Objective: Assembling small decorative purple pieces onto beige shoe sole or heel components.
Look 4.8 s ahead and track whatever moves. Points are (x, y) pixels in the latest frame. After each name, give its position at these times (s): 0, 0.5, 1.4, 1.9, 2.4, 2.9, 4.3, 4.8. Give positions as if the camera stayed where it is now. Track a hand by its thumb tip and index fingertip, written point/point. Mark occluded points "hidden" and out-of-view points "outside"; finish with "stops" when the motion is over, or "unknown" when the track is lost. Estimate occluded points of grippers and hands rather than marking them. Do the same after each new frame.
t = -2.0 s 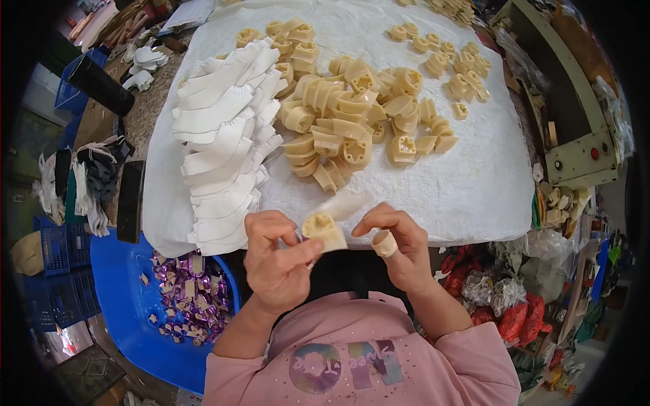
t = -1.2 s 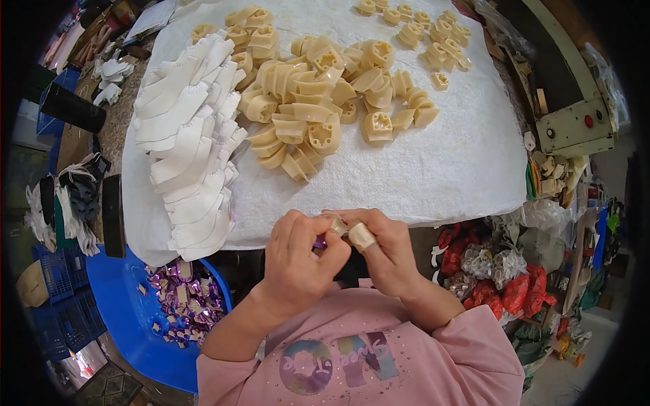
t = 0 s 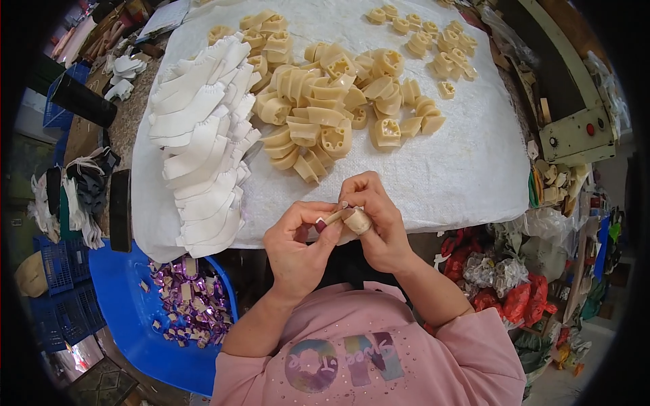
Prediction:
beige plastic heel: (338, 223) (345, 235) (336, 237) (321, 228) (321, 222) (332, 220) (331, 224) (328, 229)
purple foil strip with white backing: (322, 224) (329, 231) (327, 228) (311, 216) (309, 218) (338, 229) (337, 233) (329, 227)
left hand: (340, 223)/(329, 214) (337, 232)/(331, 225) (319, 231)/(323, 194) (305, 231)/(297, 184) (277, 226)/(301, 173) (345, 240)/(319, 197) (347, 223)/(321, 211) (337, 244)/(329, 225)
right hand: (343, 221)/(341, 209) (351, 233)/(347, 215) (335, 231)/(322, 217) (332, 234)/(309, 211) (337, 217)/(317, 194) (348, 211)/(339, 204) (342, 211)/(328, 196) (342, 235)/(326, 210)

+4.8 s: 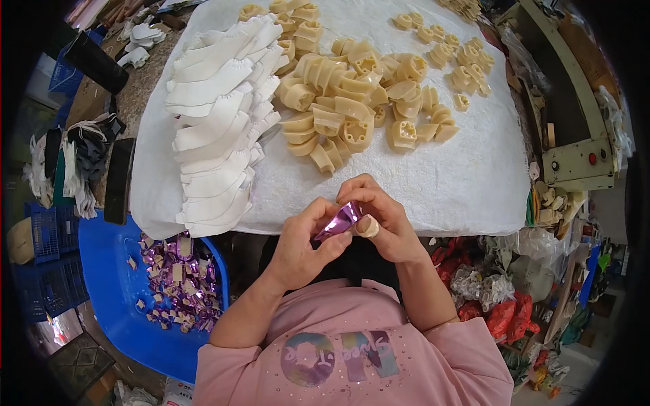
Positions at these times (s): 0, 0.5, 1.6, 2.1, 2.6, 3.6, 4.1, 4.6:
beige plastic heel: (340, 220) (277, 225) hidden hidden hidden hidden hidden hidden
purple foil strip with white backing: (341, 218) (276, 219) hidden hidden hidden hidden hidden hidden
purple foil strip with white backing: hidden hidden (198, 148) (194, 154) (249, 95) (323, 183) (392, 195) (349, 171)
beige plastic heel: (403, 135) (403, 135) (403, 135) (403, 135) (403, 135) (408, 137) (383, 158) (390, 162)
left hand: (347, 236)/(340, 216) (277, 236)/(268, 232) (202, 156)/(194, 149) (202, 159)/(195, 153) (200, 154)/(192, 156) (313, 184)/(331, 176) (390, 202)/(400, 187) (358, 178)/(370, 171)
right hand: (355, 228)/(340, 200) (288, 226)/(291, 202) (214, 141)/(206, 130) (211, 149)/(203, 142) (288, 55)/(292, 50) (416, 156)/(408, 134) (388, 180)/(394, 154) (427, 174)/(433, 152)

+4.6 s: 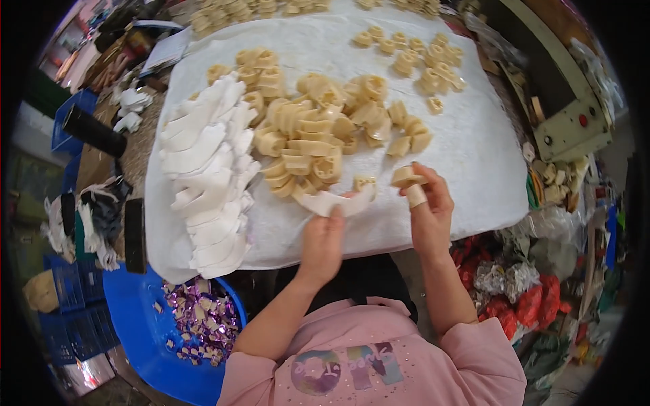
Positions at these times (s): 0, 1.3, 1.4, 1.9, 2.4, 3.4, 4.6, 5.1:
beige plastic heel: (405, 178) (322, 240) (324, 238) (329, 233) (338, 254) (341, 265) (337, 253) (336, 249)
purple foil strip with white backing: (334, 202) (301, 240) (305, 241) (318, 241) (328, 259) (349, 248) (337, 245) (321, 246)
left hand: (341, 208)/(355, 198) (291, 245)/(302, 231) (301, 246)/(309, 234) (317, 251)/(317, 231) (337, 256)/(328, 254) (331, 272)/(332, 271) (327, 260)/(323, 254) (329, 250)/(326, 242)
right hand: (408, 190)/(411, 168) (343, 251)/(334, 243) (346, 254)/(335, 246) (345, 246)/(339, 240) (348, 263)/(339, 259) (374, 251)/(355, 246) (344, 242)/(332, 216) (343, 248)/(340, 236)

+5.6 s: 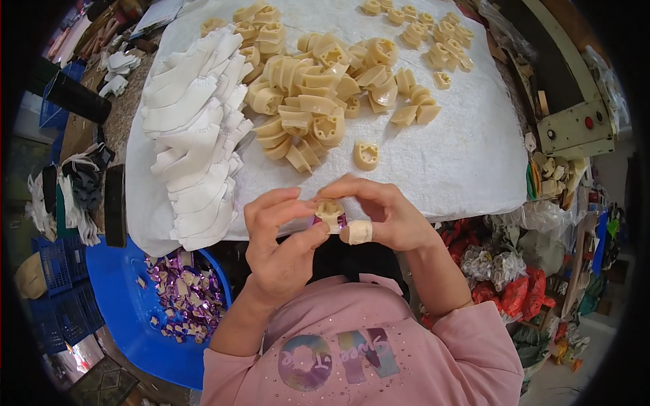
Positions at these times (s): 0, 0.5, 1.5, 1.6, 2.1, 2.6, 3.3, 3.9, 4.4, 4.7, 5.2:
beige plastic heel: (328, 214) (324, 226) (309, 222) (307, 220) (308, 206) (327, 227) (326, 222) (315, 218) (317, 211) (275, 211) (177, 248)
purple foil strip with white backing: (327, 220) (316, 218) (303, 215) (302, 214) (306, 202) (318, 240) (333, 232) (321, 226) (317, 208) (274, 206) (175, 244)
left hand: (324, 230)/(323, 228) (317, 224)/(324, 187) (297, 218)/(291, 180) (302, 219)/(292, 181) (316, 250)/(282, 170) (319, 237)/(321, 201) (334, 226)/(311, 210) (336, 218)/(303, 209) (317, 223)/(311, 212) (270, 223)/(272, 205) (180, 256)/(172, 247)
right hand: (345, 234)/(329, 195) (327, 242)/(321, 203) (322, 229)/(299, 200) (321, 229)/(300, 201) (314, 216)/(318, 195) (338, 199)/(331, 209) (340, 198)/(320, 199) (327, 209)/(312, 195) (315, 227)/(325, 198) (399, 261)/(407, 194) unknown

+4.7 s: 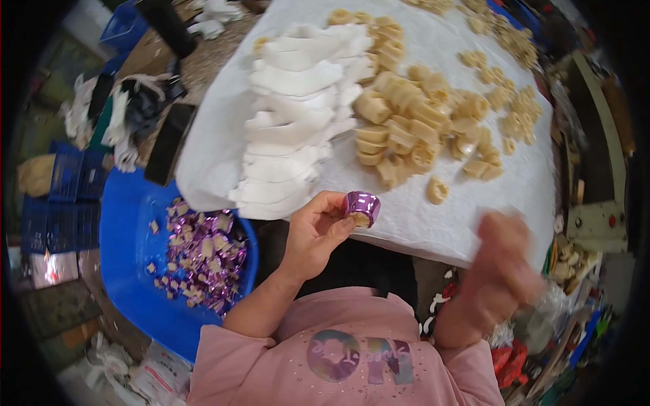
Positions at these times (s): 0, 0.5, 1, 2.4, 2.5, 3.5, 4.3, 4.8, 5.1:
beige plastic heel: (361, 210) (232, 207) hidden hidden hidden hidden hidden hidden hidden
purple foil strip with white backing: (362, 205) (231, 202) hidden hidden hidden hidden hidden hidden hidden
beige plastic heel: (438, 191) (438, 191) (438, 191) (438, 191) (438, 191) (437, 189) (421, 236) (407, 239) (401, 236)
purple foil strip with white backing: hidden hidden hidden (326, 179) (324, 186) (375, 201) (376, 203) (375, 215) (376, 218)
left hand: (355, 219)/(357, 204) (232, 217)/(226, 205) (179, 254)/(165, 243) (309, 174)/(309, 166) (304, 170)/(303, 162) (377, 211)/(387, 203) (373, 205)/(387, 196) (378, 222)/(398, 208) (383, 222)/(401, 206)

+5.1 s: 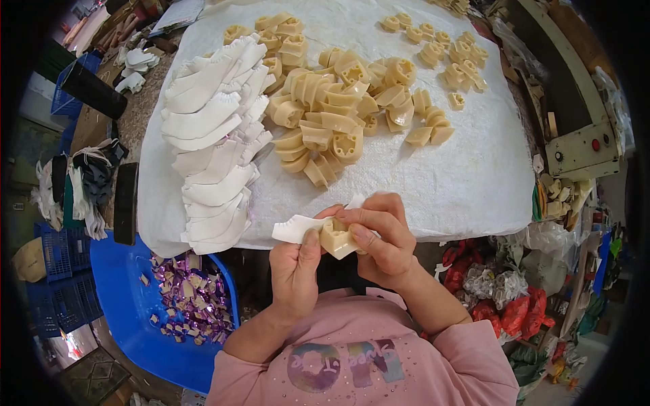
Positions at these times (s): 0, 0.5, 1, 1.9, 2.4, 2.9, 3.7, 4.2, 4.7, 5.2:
beige plastic heel: (338, 238) (335, 225) (337, 216) (337, 233) (340, 246) (344, 233) (345, 232) (343, 230) (342, 222) (339, 237)
purple foil strip with white backing: (306, 227) (313, 223) (324, 221) (326, 238) (358, 221) (325, 248) (345, 223) (323, 224) (337, 230) (328, 230)
left hand: (312, 230)/(333, 206) (308, 228)/(315, 215) (329, 233)/(328, 216) (329, 236)/(328, 238) (329, 250)/(328, 250) (334, 246)/(338, 241) (333, 235)/(328, 229) (338, 228)/(331, 220) (338, 237)/(333, 233) (329, 237)/(335, 196)
right hand: (349, 234)/(351, 228) (354, 240)/(349, 229) (356, 235)/(348, 226) (352, 245)/(344, 235) (370, 228)/(355, 220) (358, 237)/(342, 228) (353, 211)/(339, 193) (347, 231)/(347, 216) (356, 225)/(348, 185) (336, 254)/(334, 218)

